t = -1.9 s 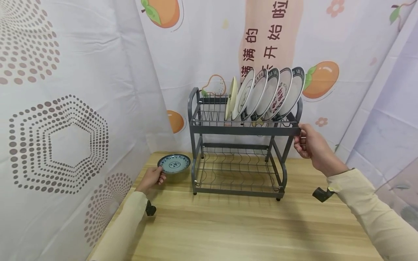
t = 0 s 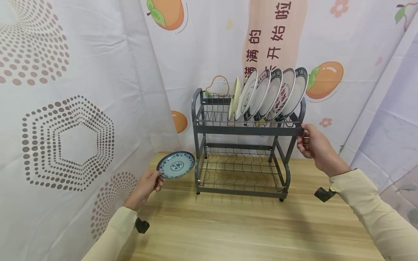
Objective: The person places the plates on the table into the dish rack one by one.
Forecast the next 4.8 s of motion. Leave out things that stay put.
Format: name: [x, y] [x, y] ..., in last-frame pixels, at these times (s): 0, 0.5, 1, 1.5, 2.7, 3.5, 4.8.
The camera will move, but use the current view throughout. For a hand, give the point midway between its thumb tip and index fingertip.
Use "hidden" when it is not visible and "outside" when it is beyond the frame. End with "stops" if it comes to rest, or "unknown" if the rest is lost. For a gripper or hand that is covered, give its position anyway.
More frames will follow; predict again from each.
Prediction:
small blue floral plate: [176, 165] [180, 169] [186, 172] [193, 175] [203, 177] [209, 179] [215, 183]
left hand: [159, 177] [162, 181] [167, 184] [172, 186] [182, 186] [188, 188] [193, 189]

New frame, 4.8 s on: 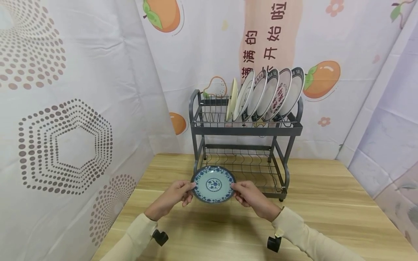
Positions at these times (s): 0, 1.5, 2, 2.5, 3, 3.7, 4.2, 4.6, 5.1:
small blue floral plate: [214, 184] [223, 187] [225, 178] [221, 172] [220, 161] [220, 145] [224, 131] [228, 118] [227, 107]
left hand: [192, 191] [189, 131] stops
right hand: [232, 192] [242, 191] [244, 182] [243, 175] [244, 164] [245, 146] [247, 133] [250, 122] [247, 112]

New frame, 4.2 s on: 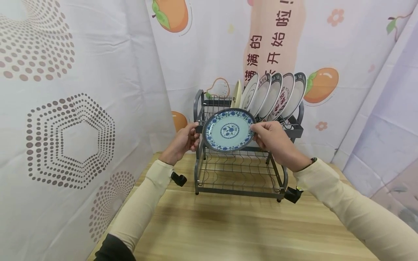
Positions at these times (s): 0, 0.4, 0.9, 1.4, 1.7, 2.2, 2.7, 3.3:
small blue floral plate: [229, 130] [233, 119] [233, 107] [233, 99] [232, 92] [231, 90] [226, 90] hidden
right hand: [252, 133] [255, 123] [253, 113] [255, 104] [253, 97] [245, 93] [232, 90] unknown

